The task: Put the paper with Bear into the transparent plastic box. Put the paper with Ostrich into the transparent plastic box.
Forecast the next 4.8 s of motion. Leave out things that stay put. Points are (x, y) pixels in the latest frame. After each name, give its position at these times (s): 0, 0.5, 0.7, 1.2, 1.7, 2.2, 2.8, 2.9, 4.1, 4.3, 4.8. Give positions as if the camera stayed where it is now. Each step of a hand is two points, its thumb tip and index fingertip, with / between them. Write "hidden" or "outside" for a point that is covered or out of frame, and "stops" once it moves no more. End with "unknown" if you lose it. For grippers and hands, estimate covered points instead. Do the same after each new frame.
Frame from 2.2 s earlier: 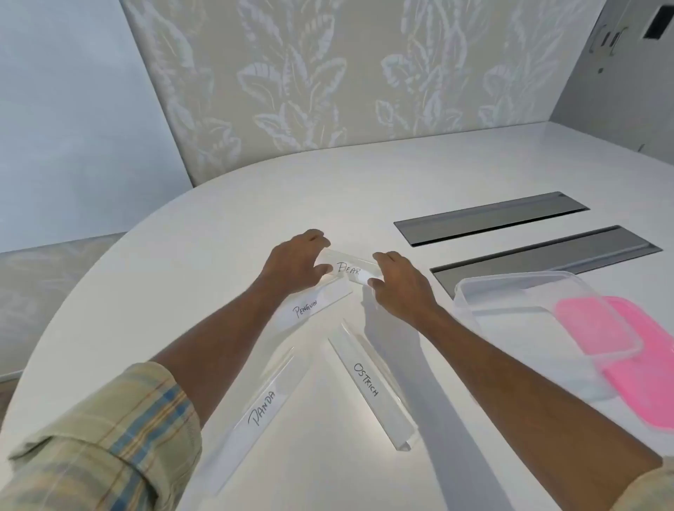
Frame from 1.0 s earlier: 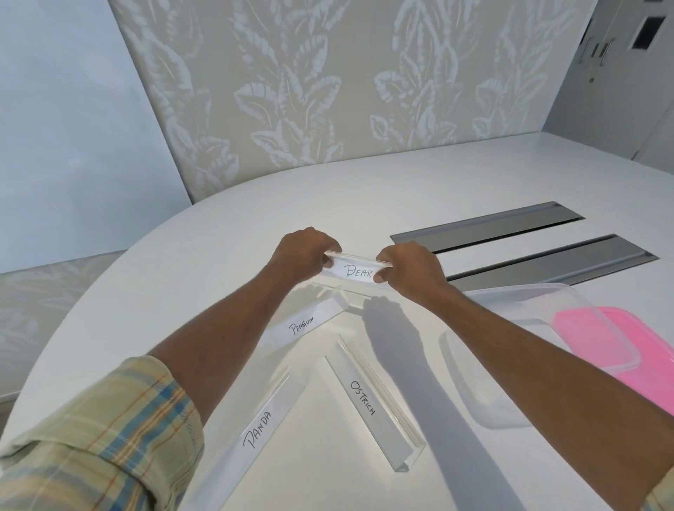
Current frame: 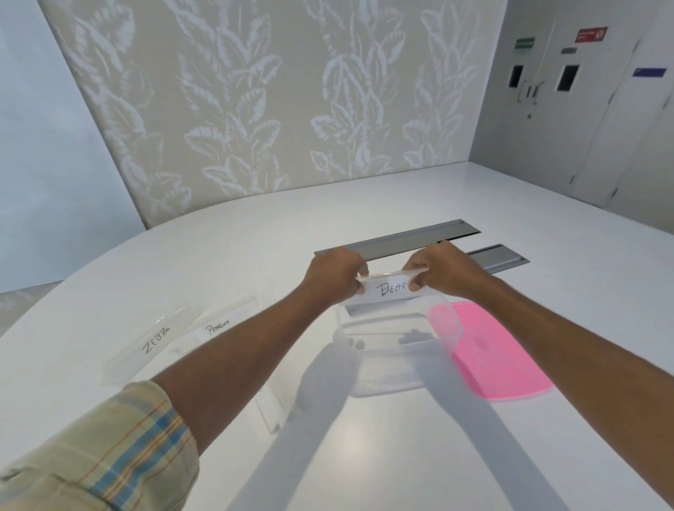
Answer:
Bear paper name card: (390, 288) (393, 315) (391, 321) stops
Ostrich paper name card: (270, 406) (270, 406) (270, 406) (270, 406) (270, 406) (270, 406) (264, 376) (264, 376) (274, 351) (289, 331) (361, 301)
left hand: (359, 286)/(363, 269) (362, 313)/(366, 301) (358, 317)/(363, 307) (358, 315)/(364, 306) (313, 281)/(319, 277) (232, 333)/(261, 325) (240, 351)/(268, 346) (241, 352)/(265, 346) (220, 333)/(247, 331) (231, 318)/(256, 316) (311, 290)/(328, 291)
right hand: (414, 290)/(409, 276) (416, 317)/(410, 302) (413, 320)/(406, 307) (410, 322)/(405, 309) (364, 289)/(369, 292) (261, 376)/(280, 369) (254, 407)/(280, 389) (257, 409)/(280, 389) (305, 360)/(297, 342) (327, 338)/(310, 320) (399, 310)/(378, 290)

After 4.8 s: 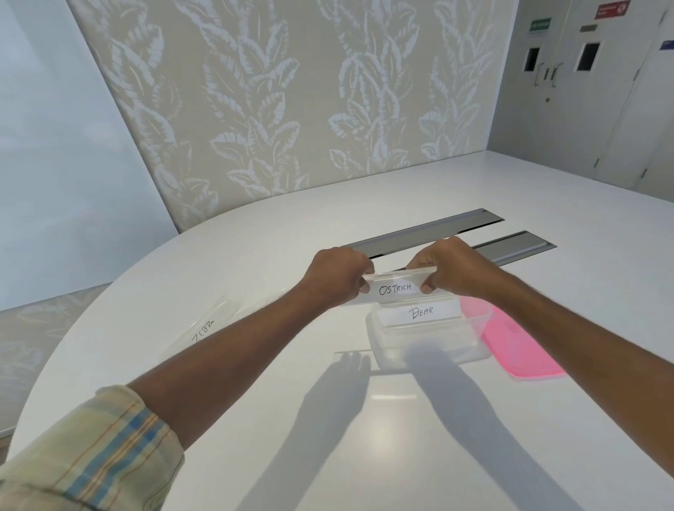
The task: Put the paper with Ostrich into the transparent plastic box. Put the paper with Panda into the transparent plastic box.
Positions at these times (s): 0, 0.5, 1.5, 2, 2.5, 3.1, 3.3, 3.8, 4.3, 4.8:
Ostrich paper name card: (395, 288) (434, 294) (427, 331) stops
Panda paper name card: (224, 384) (224, 384) (224, 384) (224, 384) (224, 384) (224, 384) (212, 391) (212, 393) (217, 387) (259, 351)
left hand: (349, 278)/(364, 279) (400, 292)/(399, 289) (400, 324)/(404, 320) (398, 296)/(396, 296) (291, 298)/(283, 300) (195, 394)/(176, 379) (194, 417)/(175, 395) (190, 425)/(179, 401) (183, 413)/(184, 389) (220, 372)/(228, 353)
right hand: (433, 294)/(412, 276) (467, 303)/(450, 284) (458, 319)/(442, 313) (444, 308)/(434, 297) (354, 285)/(348, 285) (239, 349)/(230, 341) (233, 367)/(217, 354) (237, 375)/(217, 369) (245, 372)/(232, 364) (283, 344)/(275, 330)

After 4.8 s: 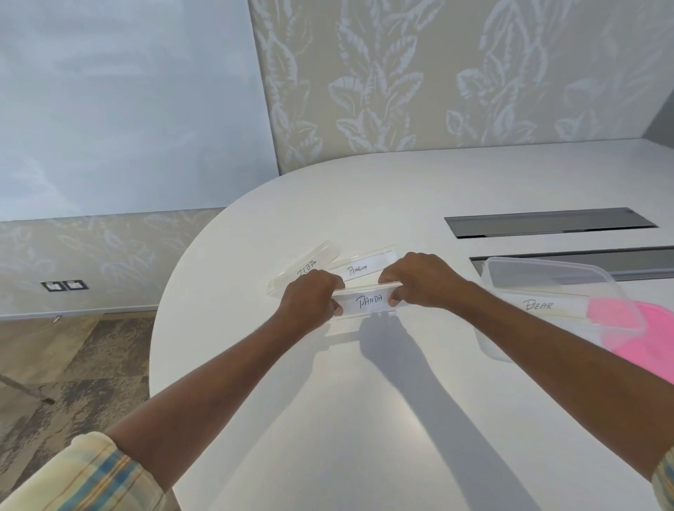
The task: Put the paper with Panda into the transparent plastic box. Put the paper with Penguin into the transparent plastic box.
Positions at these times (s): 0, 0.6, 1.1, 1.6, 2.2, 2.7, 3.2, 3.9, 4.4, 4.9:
Panda paper name card: (368, 300) (467, 267) (542, 277) (543, 293) (531, 305) (539, 304) stops
left hand: (332, 309)/(340, 294) (437, 271)/(442, 257) (514, 277)/(519, 256) (519, 292)/(523, 268) (503, 304)/(509, 284) (530, 288)/(529, 274) (491, 252)/(486, 239) (360, 260)/(357, 244) (346, 274)/(344, 259) (342, 275)/(345, 263)
right hand: (393, 299)/(386, 284) (505, 272)/(496, 252) (588, 286)/(577, 264) (599, 294)/(579, 282) (576, 304)/(559, 292) (568, 296)/(561, 283) (519, 263)/(517, 255) (411, 254)/(406, 240) (384, 266)/(374, 244) (387, 262)/(379, 258)

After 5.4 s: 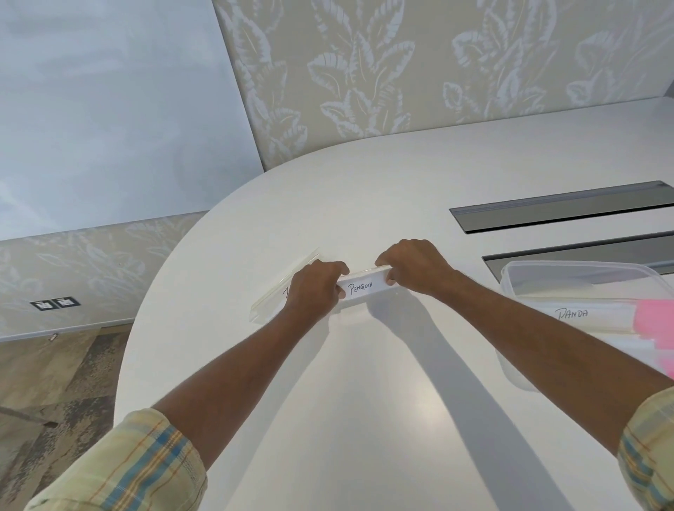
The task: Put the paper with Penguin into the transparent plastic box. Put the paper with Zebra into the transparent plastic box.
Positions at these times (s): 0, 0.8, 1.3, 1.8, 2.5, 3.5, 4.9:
Penguin paper name card: (361, 287) (452, 262) (576, 279) (618, 312) (588, 336) (580, 348) (580, 348)
Zebra paper name card: (281, 292) (281, 292) (281, 292) (281, 292) (281, 292) (281, 292) (298, 284)
left hand: (330, 288)/(343, 271) (413, 262)/(429, 241) (530, 278)/(551, 253) (580, 311)/(592, 283) (560, 333)/(567, 315) (571, 299)/(565, 288) (280, 307)/(270, 292)
right hand: (398, 277)/(384, 270) (496, 255)/(479, 236) (629, 279)/(610, 246) outside/(659, 293) (639, 341)/(620, 316) (603, 318)/(595, 299) (321, 273)/(308, 247)

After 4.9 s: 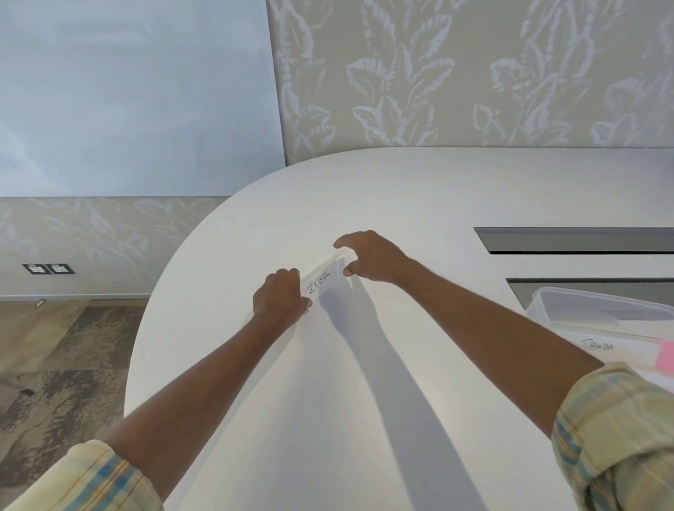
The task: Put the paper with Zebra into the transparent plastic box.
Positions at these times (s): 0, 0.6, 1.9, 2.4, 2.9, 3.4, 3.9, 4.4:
Zebra paper name card: (319, 281) (318, 282) (450, 277) (571, 295) (626, 322) (599, 336) (596, 342) hidden
left hand: (305, 302)/(295, 285) (295, 303)/(291, 297) (403, 286)/(424, 266) (523, 301)/(545, 281) (584, 324)/(593, 295) (564, 336)/(576, 309) (565, 343)/(576, 314) outside
right hand: (350, 273)/(338, 245) (347, 274)/(339, 270) (488, 282)/(481, 262) (622, 311)/(613, 281) outside/(667, 310) (649, 351)/(636, 326) (639, 352)/(624, 323) outside

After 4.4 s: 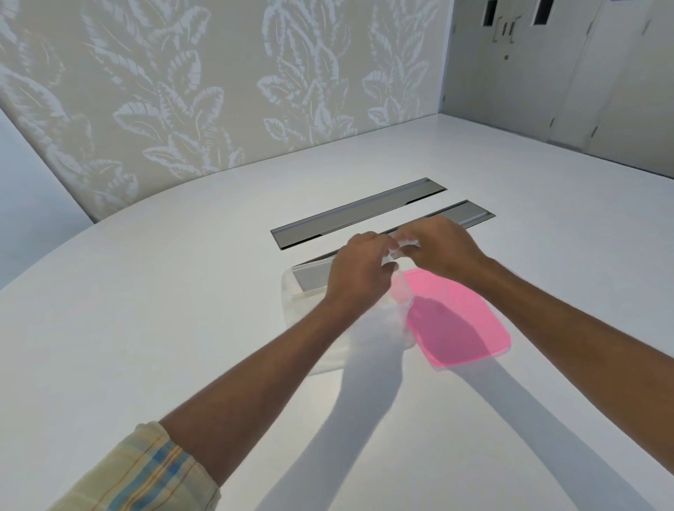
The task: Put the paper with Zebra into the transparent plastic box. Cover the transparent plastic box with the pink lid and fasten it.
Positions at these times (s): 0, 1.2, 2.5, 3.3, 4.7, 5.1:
pink plastic lid: (451, 317) (453, 312) (419, 251) (350, 268) (344, 283) (344, 285)
left hand: (396, 266)/(398, 249) (462, 357)/(467, 350) (360, 253)/(367, 247) (284, 275)/(276, 271) (287, 298)/(275, 279) (309, 338)/(306, 290)
right hand: (409, 248)/(401, 241) (509, 319)/(497, 310) (467, 240)/(470, 240) (400, 239)/(401, 246) (384, 270)/(393, 260) (347, 332)/(343, 289)

